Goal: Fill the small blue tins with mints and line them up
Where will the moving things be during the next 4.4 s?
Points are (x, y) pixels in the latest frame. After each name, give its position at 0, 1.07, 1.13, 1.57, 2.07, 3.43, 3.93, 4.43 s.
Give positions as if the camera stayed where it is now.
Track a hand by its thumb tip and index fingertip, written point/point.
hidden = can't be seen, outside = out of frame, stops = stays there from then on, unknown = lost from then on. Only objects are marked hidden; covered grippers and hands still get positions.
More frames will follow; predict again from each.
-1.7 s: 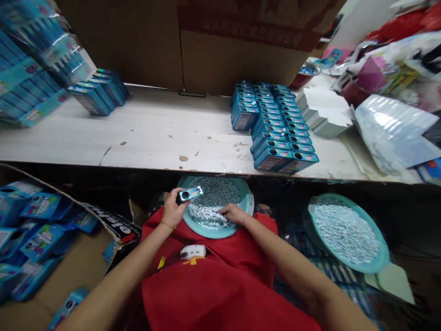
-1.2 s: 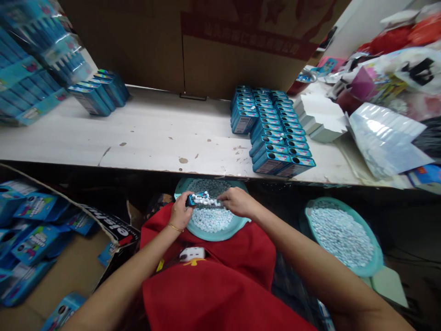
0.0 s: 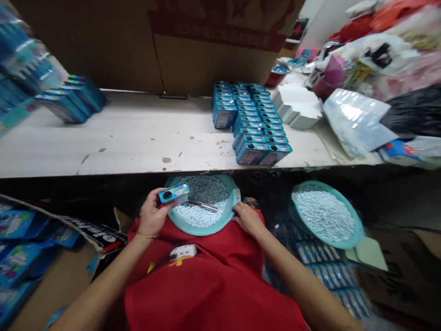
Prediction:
small blue tin: (174, 195) (227, 121) (227, 121) (227, 121) (227, 121) (227, 121) (227, 121) hidden
narrow metal scoop: (203, 205) (203, 205) (203, 205) (193, 202) (193, 217) (352, 249) (372, 232) (373, 229)
teal basin of mints: (203, 204) (223, 196) (223, 196) (206, 205) (187, 239) hidden hidden hidden
teal basin of mints: (326, 214) (326, 214) (326, 214) (326, 214) (326, 214) (326, 214) (330, 210) (338, 208)
left hand: (175, 201)/(168, 189) (215, 144)/(209, 135) (202, 159)/(198, 154) (188, 213)/(185, 214) (146, 258)/(149, 248) (231, 201)/(224, 192) (308, 188)/(298, 187) (309, 189)/(310, 188)
right hand: (235, 216)/(233, 211) (268, 207)/(262, 202) (270, 209)/(263, 205) (211, 206)/(206, 205) (205, 234)/(202, 225) (349, 250)/(342, 249) (370, 229)/(369, 230) (365, 222)/(367, 221)

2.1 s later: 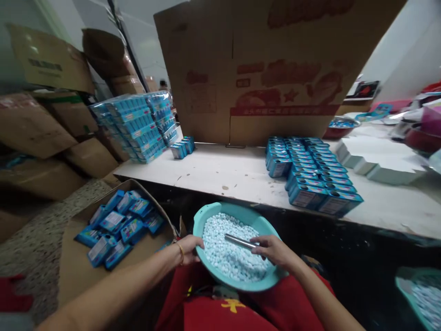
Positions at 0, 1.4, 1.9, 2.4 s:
narrow metal scoop: (241, 242) outside outside outside
teal basin of mints: (422, 299) (422, 299) outside outside
left hand: (205, 247)/(207, 242) (283, 227)/(276, 221) (421, 264)/(401, 259) (433, 274)/(436, 274)
right hand: (254, 248)/(251, 243) outside outside outside

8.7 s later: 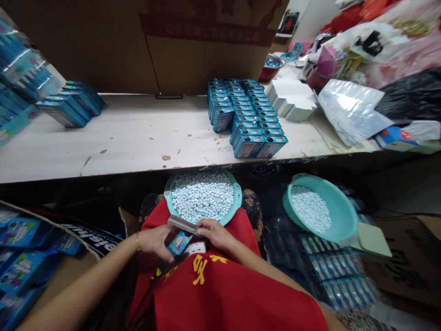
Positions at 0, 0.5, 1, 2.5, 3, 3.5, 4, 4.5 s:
small blue tin: (179, 243) (178, 203) (184, 198) (183, 198) (191, 199) (182, 197) (184, 198) (188, 198)
narrow metal scoop: (184, 225) (224, 196) (209, 188) (208, 188) (209, 192) (210, 195) (206, 189) (207, 190)
left hand: (170, 263)/(189, 228) (186, 213)/(175, 190) (191, 209)/(180, 186) (190, 209)/(178, 186) (196, 211)/(187, 186) (190, 206)/(177, 185) (190, 208)/(178, 185) (194, 209)/(183, 186)
right hand: (200, 229)/(196, 230) (236, 198)/(230, 198) (221, 191)/(214, 190) (221, 190)/(215, 189) (201, 186)/(201, 188) (222, 199)/(215, 196) (219, 189)/(211, 190) (201, 185)/(200, 188)

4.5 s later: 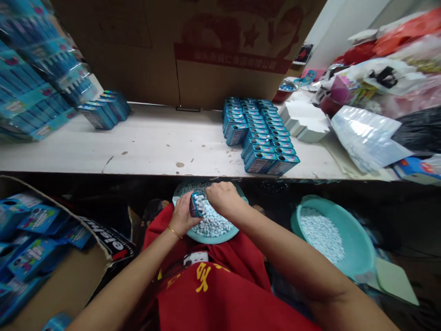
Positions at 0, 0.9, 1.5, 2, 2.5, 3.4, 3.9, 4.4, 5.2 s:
small blue tin: (196, 205) (189, 204) (194, 207) (198, 205) (195, 204) (189, 208) (196, 210) (214, 155) (239, 140)
narrow metal scoop: (216, 199) (218, 200) (209, 195) (224, 197) (214, 197) (220, 213) (209, 202) (256, 202) (245, 217)
left hand: (202, 217)/(195, 192) (197, 215)/(187, 191) (202, 219)/(193, 194) (205, 218)/(196, 193) (202, 216)/(192, 192) (196, 217)/(186, 194) (200, 220)/(193, 196) (222, 164)/(206, 146) (195, 158)/(192, 153)
right hand: (214, 194)/(212, 197) (228, 203)/(223, 201) (224, 195)/(220, 196) (240, 198)/(231, 195) (232, 203)/(223, 195) (231, 215)/(223, 213) (224, 206)/(218, 203) (274, 212)/(265, 205) (258, 226)/(252, 219)

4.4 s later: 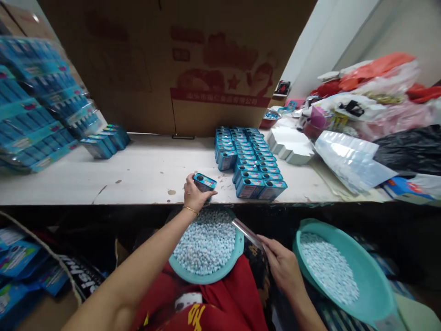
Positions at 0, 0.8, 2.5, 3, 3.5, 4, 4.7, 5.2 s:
small blue tin: (204, 183) (229, 165) stops
small blue tin: outside outside outside outside outside outside (163, 270) (172, 282)
narrow metal scoop: (247, 233) (238, 249) (234, 279) (227, 280) (221, 277) (216, 277) (183, 252) (189, 254)
left hand: (211, 193)/(195, 176) (186, 187)/(184, 181) (185, 306)/(192, 283) (175, 327)/(178, 324) outside outside (159, 273)/(154, 253) (167, 300)/(175, 272)
right hand: (265, 245)/(256, 236) (252, 260)/(245, 252) (247, 296)/(242, 282) (241, 296)/(235, 282) (233, 294)/(231, 282) (227, 292)/(225, 279) (193, 267)/(188, 258) (203, 266)/(197, 262)

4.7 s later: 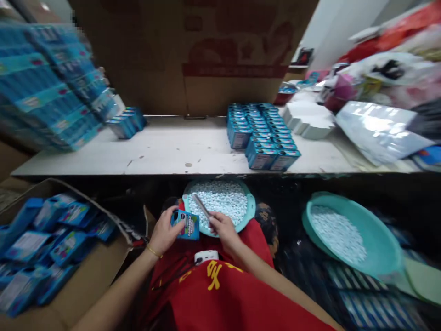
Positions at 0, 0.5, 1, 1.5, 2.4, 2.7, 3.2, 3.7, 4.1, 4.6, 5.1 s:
small blue tin: (185, 224) (197, 230) (194, 196) (203, 191) (205, 190) (198, 191) (205, 192) (202, 192) (201, 192) (197, 190) (206, 193)
narrow metal scoop: (203, 208) (207, 210) (226, 203) (225, 188) (236, 205) (223, 204) (218, 189) (227, 194) (227, 206) (224, 192) (213, 190)
left hand: (185, 219)/(179, 207) (192, 239)/(196, 221) (193, 198)/(189, 192) (204, 197)/(201, 188) (207, 196)/(204, 188) (200, 197)/(195, 188) (206, 198)/(204, 189) (204, 198)/(202, 190) (201, 196)/(197, 188) (200, 196)/(195, 188) (207, 199)/(205, 190)
right hand: (211, 218)/(206, 213) (220, 219)/(214, 217) (231, 206)/(225, 203) (236, 190)/(229, 189) (247, 205)/(243, 206) (231, 202)/(228, 201) (233, 188)/(226, 190) (246, 195)/(238, 195) (231, 207)/(225, 204) (236, 194)/(230, 194) (224, 189)/(222, 193)

